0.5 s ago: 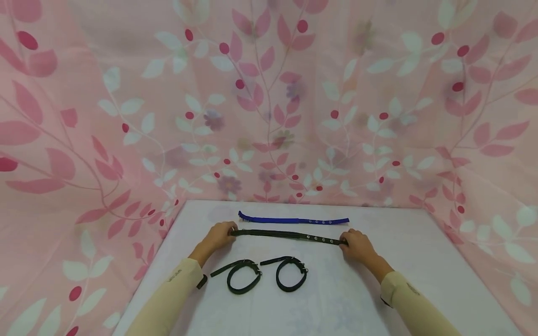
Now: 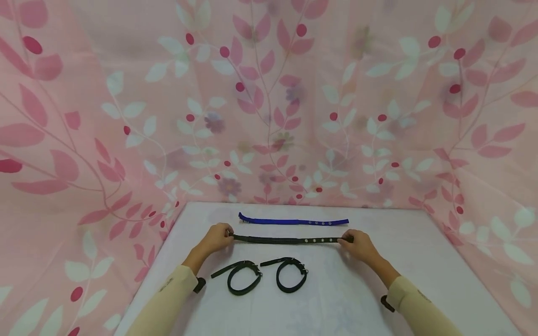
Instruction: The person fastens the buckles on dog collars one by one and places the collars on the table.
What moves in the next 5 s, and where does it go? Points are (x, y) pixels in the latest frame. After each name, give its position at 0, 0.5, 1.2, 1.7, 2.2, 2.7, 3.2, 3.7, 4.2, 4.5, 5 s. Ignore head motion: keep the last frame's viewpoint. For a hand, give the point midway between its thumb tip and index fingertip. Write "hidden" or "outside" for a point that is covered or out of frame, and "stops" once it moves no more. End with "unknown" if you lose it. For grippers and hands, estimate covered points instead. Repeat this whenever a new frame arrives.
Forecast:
dark green dog collar: (289, 241) (291, 244) (289, 248) (288, 254) (289, 269) (290, 271) (291, 272) (290, 270) (289, 267) (288, 267) (288, 261)
left hand: (231, 238) (234, 225) (242, 226) (247, 227) (253, 225) (253, 229) (264, 232) (277, 236) (283, 241) (283, 238) (279, 234)
right hand: (339, 243) (341, 232) (331, 235) (322, 237) (311, 245) (312, 246) (303, 248) (291, 248) (284, 247) stops

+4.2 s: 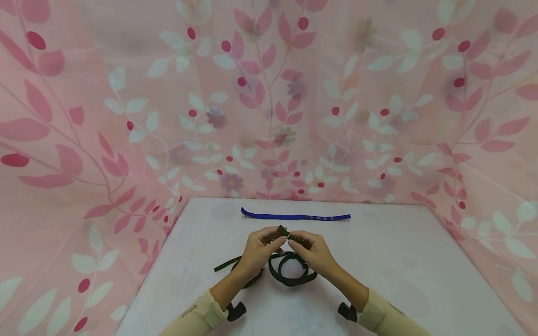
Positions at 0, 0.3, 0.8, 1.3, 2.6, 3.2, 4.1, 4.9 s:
dark green dog collar: (291, 261) (289, 261) (289, 255) (291, 255) (294, 249) (294, 253) (291, 258) (288, 262)
left hand: (284, 236) (285, 232) (281, 229) (270, 221) (277, 243) (285, 250) (286, 258) (286, 258)
right hand: (286, 242) (283, 240) (284, 243) (284, 244) (290, 242) (292, 242) (284, 227) (283, 228)

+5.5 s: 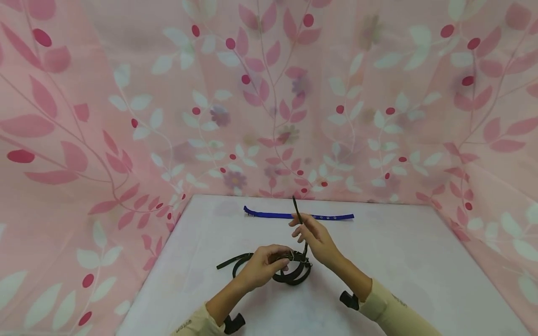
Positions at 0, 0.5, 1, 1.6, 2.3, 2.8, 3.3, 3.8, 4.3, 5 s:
dark green dog collar: (290, 262) (290, 263) (282, 253) (275, 248) (277, 252) (276, 256) (276, 260) (273, 255) (275, 252) (294, 250)
left hand: (290, 258) (290, 258) (282, 246) (274, 238) (279, 243) (278, 239) (278, 239) (271, 233) (253, 223) (235, 216)
right hand: (293, 223) (291, 222) (296, 225) (291, 240) (288, 244) (285, 241) (280, 247) (282, 248) stops

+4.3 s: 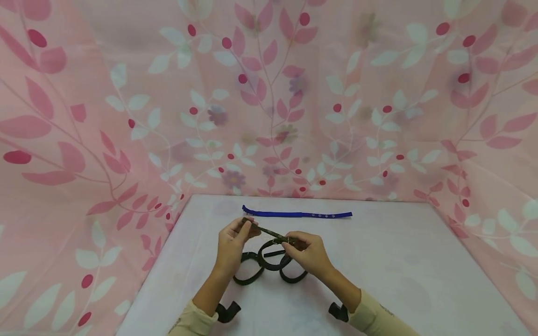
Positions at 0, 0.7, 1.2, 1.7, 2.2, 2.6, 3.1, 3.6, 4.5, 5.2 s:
dark green dog collar: (273, 251) (292, 248) (294, 248) (296, 247) (296, 246) (293, 247) (284, 247) (277, 244) (278, 253) (272, 250)
left hand: (251, 222) (233, 216) (235, 219) (239, 220) (265, 236) (283, 245) (278, 244) (270, 238) (274, 248) (270, 243)
right hand: (281, 246) (284, 246) (287, 245) (290, 242) (292, 240) (292, 237) (292, 236) (297, 230) (286, 215) (287, 230)

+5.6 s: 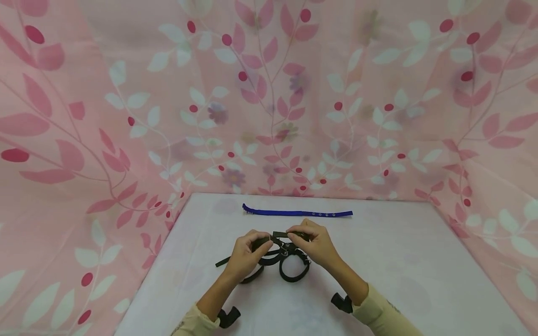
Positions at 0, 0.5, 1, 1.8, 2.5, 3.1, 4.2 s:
dark green dog collar: (273, 249) (271, 250) (272, 251) (274, 253) (279, 250) (288, 251) (296, 251)
left hand: (271, 242) (271, 243) (274, 245) (272, 240) (257, 233) (252, 234) (287, 249)
right hand: (286, 237) (284, 242) (283, 242) (278, 246) (284, 243) (288, 241) (307, 248)

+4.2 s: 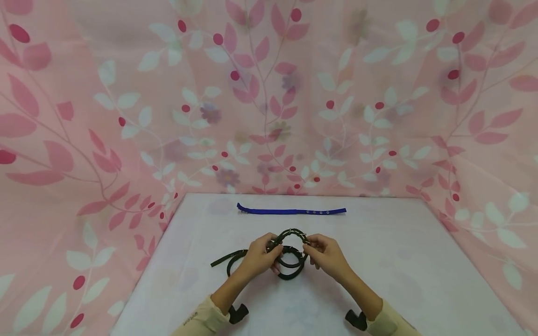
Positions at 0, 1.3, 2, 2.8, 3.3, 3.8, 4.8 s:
dark green dog collar: (290, 248) (332, 247) (332, 256) stops
blue dog collar: (292, 212) (292, 212) (292, 212) (292, 212) (292, 212) (292, 212) (289, 226)
left hand: (281, 246) (323, 253) (322, 261) (312, 239) (255, 213) (242, 213) (239, 214)
right hand: (301, 246) (337, 251) (337, 260) (339, 248) (349, 225) (343, 223) (336, 232)

